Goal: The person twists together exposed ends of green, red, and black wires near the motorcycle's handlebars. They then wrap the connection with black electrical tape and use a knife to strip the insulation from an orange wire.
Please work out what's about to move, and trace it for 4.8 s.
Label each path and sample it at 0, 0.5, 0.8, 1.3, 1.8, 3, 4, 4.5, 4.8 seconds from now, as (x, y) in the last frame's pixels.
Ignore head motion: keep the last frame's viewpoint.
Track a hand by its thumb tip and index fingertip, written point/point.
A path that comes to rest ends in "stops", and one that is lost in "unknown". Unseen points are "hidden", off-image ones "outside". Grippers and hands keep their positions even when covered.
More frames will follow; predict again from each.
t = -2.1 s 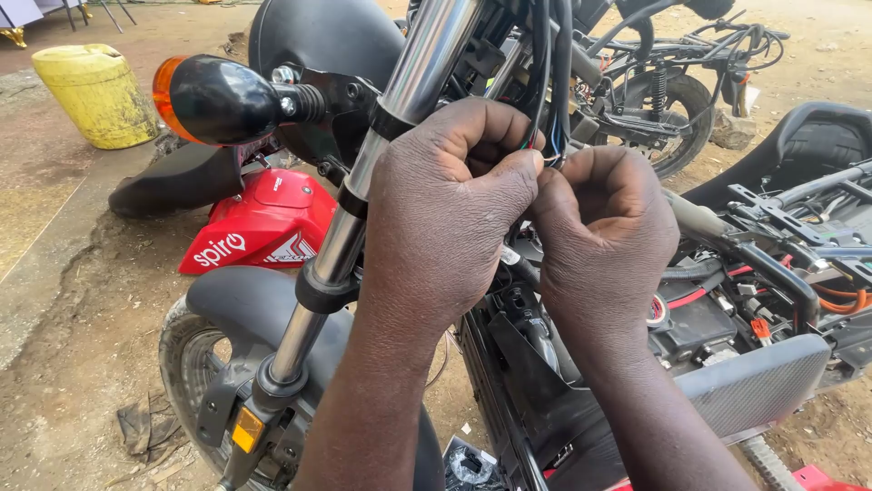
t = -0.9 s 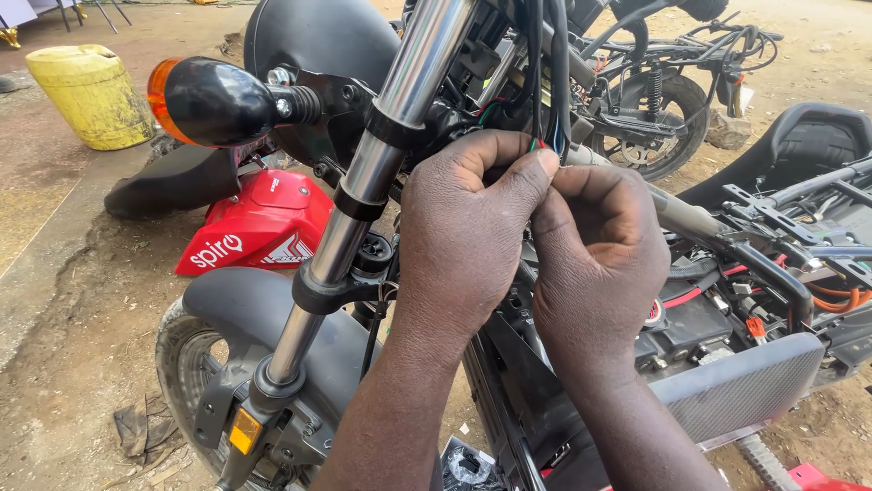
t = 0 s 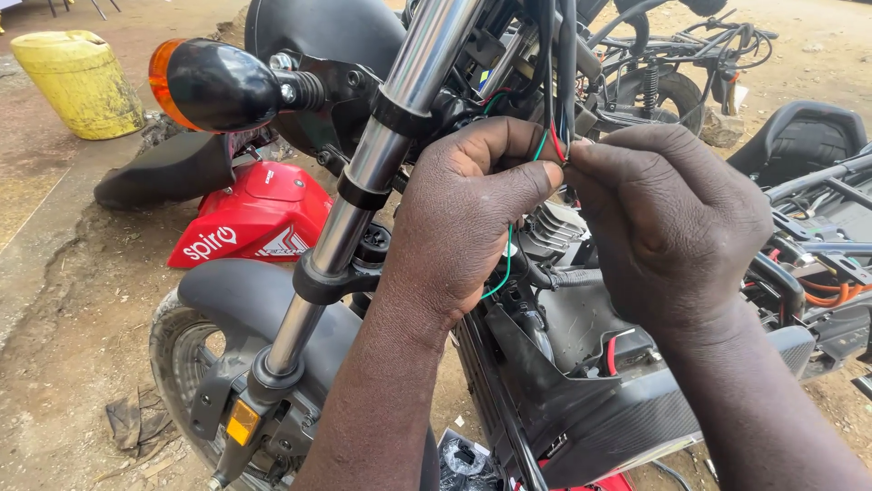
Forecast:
bundle of green, red and black wires: (556, 145) (560, 138) (559, 140) (547, 140) (553, 142) (561, 145) (570, 140) (573, 139) (568, 133)
left hand: (556, 172)/(574, 156) (555, 145)/(565, 161) (556, 143)/(565, 155) (539, 148)/(548, 152) (544, 157)/(554, 164) (541, 165)/(565, 145) (569, 170)/(574, 147) (572, 160)/(583, 154) (561, 145)/(573, 163)
right hand: (574, 152)/(574, 150) (574, 170)/(577, 177) (580, 173)/(584, 193) (555, 171)/(564, 177) (555, 170)/(562, 180) (565, 154)/(584, 173) (605, 214)/(572, 171) (589, 174)/(621, 158) (574, 146)/(582, 140)

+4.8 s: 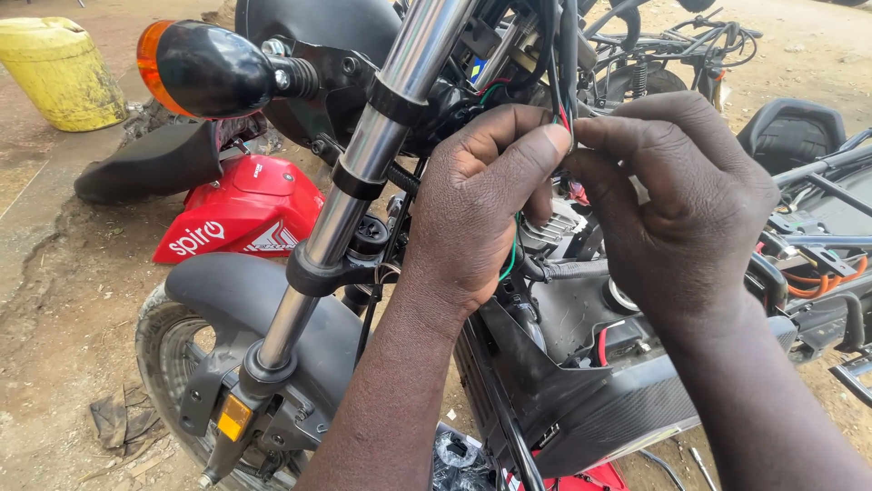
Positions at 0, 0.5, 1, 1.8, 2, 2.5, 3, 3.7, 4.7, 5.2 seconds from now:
bundle of green, red and black wires: (564, 123) (570, 124) (573, 124) (578, 128) (579, 128) (574, 121) (577, 120) (579, 133) (573, 129) (568, 130)
left hand: (558, 134)/(569, 153) (574, 142)/(574, 157) (571, 141)/(584, 129) (569, 125)/(577, 153) (568, 125)/(574, 161) (572, 140)/(577, 146) (592, 132)/(578, 165) (584, 185)/(581, 143) (561, 145)/(584, 126) (559, 147)/(586, 120)
right hand: (570, 136)/(578, 130) (598, 151)/(602, 150) (590, 130)/(597, 131) (568, 158)/(599, 171) (595, 163)/(599, 173) (576, 219)/(551, 178) (614, 170)/(622, 146) (601, 227)/(572, 147) (580, 152)/(591, 151) (577, 157)/(597, 145)

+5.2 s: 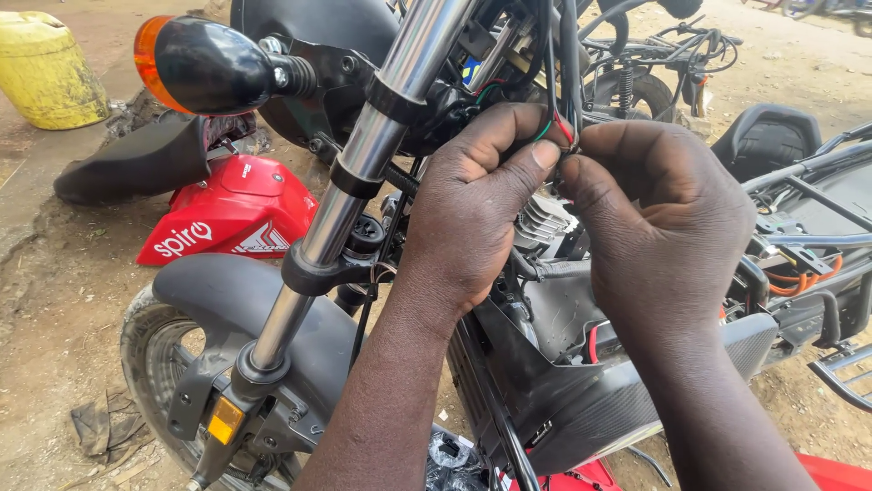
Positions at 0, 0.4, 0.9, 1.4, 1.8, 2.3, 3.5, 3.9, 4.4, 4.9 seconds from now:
left hand: (552, 147)/(578, 121) (558, 146)/(574, 118) (557, 149)/(571, 112) (556, 149)/(576, 124) (558, 152)/(580, 121) (556, 157)/(568, 132) (557, 137)/(573, 149) (551, 152)/(561, 165) (550, 141)/(560, 155) (585, 192)/(566, 160)
right hand: (569, 156)/(589, 145) (571, 159)/(581, 162) (633, 187)/(627, 180) (570, 143)/(584, 151) (591, 142)/(600, 155) (596, 139)/(598, 157) (563, 141)/(585, 118) (585, 144)/(583, 160) (571, 155)/(573, 181) (593, 194)/(547, 165)

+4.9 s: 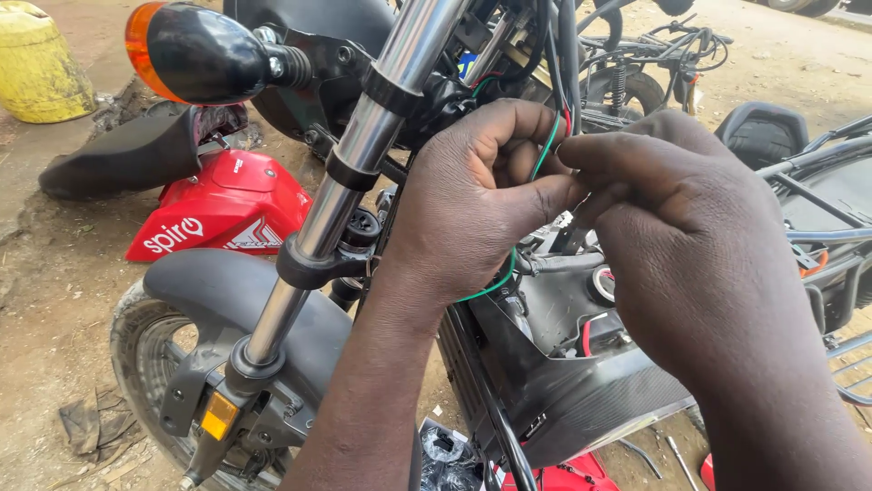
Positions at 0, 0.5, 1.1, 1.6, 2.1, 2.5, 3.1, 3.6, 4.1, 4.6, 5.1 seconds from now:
left hand: (587, 184)/(568, 153) (551, 141)/(574, 120) (554, 148)/(591, 122) (552, 152)/(575, 127) (569, 146)/(587, 127) (563, 142)/(585, 128) (555, 142)/(576, 146) (544, 151)/(571, 137) (549, 158)/(561, 136) (543, 158)/(562, 137) (548, 163)/(563, 136)
right hand: (595, 186)/(549, 157) (580, 164)/(580, 155) (606, 137)/(606, 149) (593, 139)/(597, 151) (583, 204)/(578, 148) (575, 153)/(594, 108) (586, 152)/(593, 155) (556, 239)/(548, 147) (591, 152)/(603, 140) (572, 136)/(591, 131) (576, 143)/(586, 149)

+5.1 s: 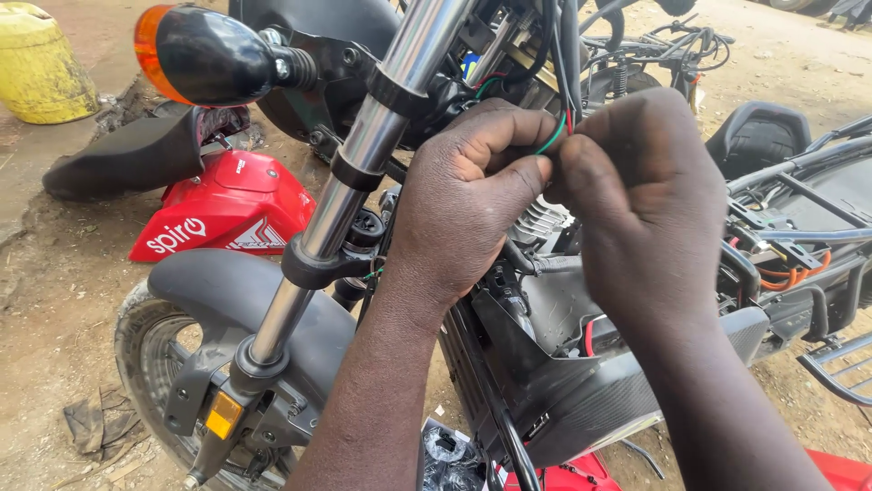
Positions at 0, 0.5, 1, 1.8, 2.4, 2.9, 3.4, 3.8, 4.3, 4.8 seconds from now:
bundle of green, red and black wires: (565, 124) (566, 122) (572, 123) (575, 122) (569, 123) (575, 113) (584, 106) (573, 110) (557, 128) (560, 149)
left hand: (546, 164)/(560, 137) (556, 143)/(574, 143) (549, 151)/(570, 133) (552, 160)/(577, 139) (555, 159)/(577, 134) (543, 154)/(562, 129) (554, 155)/(568, 129) (543, 158)/(562, 131) (562, 184)/(563, 191) (626, 304)/(621, 300)
right hand: (574, 143)/(583, 150) (593, 190)/(582, 150) (576, 143)/(583, 142) (580, 130)/(591, 136) (588, 139)/(584, 144) (601, 138)/(602, 144) (610, 113)/(612, 108) (583, 131)/(586, 146) (613, 257)/(611, 263) (616, 306)/(599, 290)

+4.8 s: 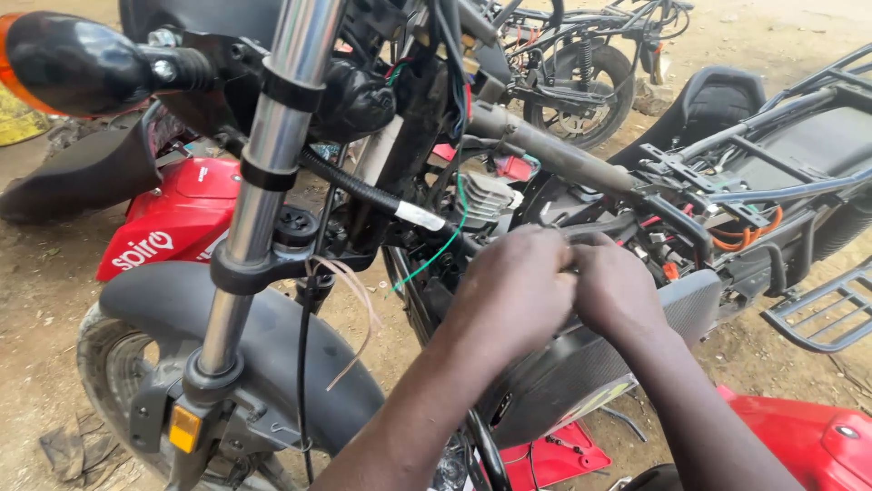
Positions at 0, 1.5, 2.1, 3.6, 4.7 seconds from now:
left hand: (561, 279)/(560, 275) (576, 349)/(639, 301) (574, 367)/(637, 328) (577, 367)/(629, 329) (563, 365)/(625, 325)
right hand: (571, 280)/(556, 267) (607, 372)/(580, 332) (618, 384)/(590, 355) (598, 389)/(586, 357) (602, 378)/(579, 356)

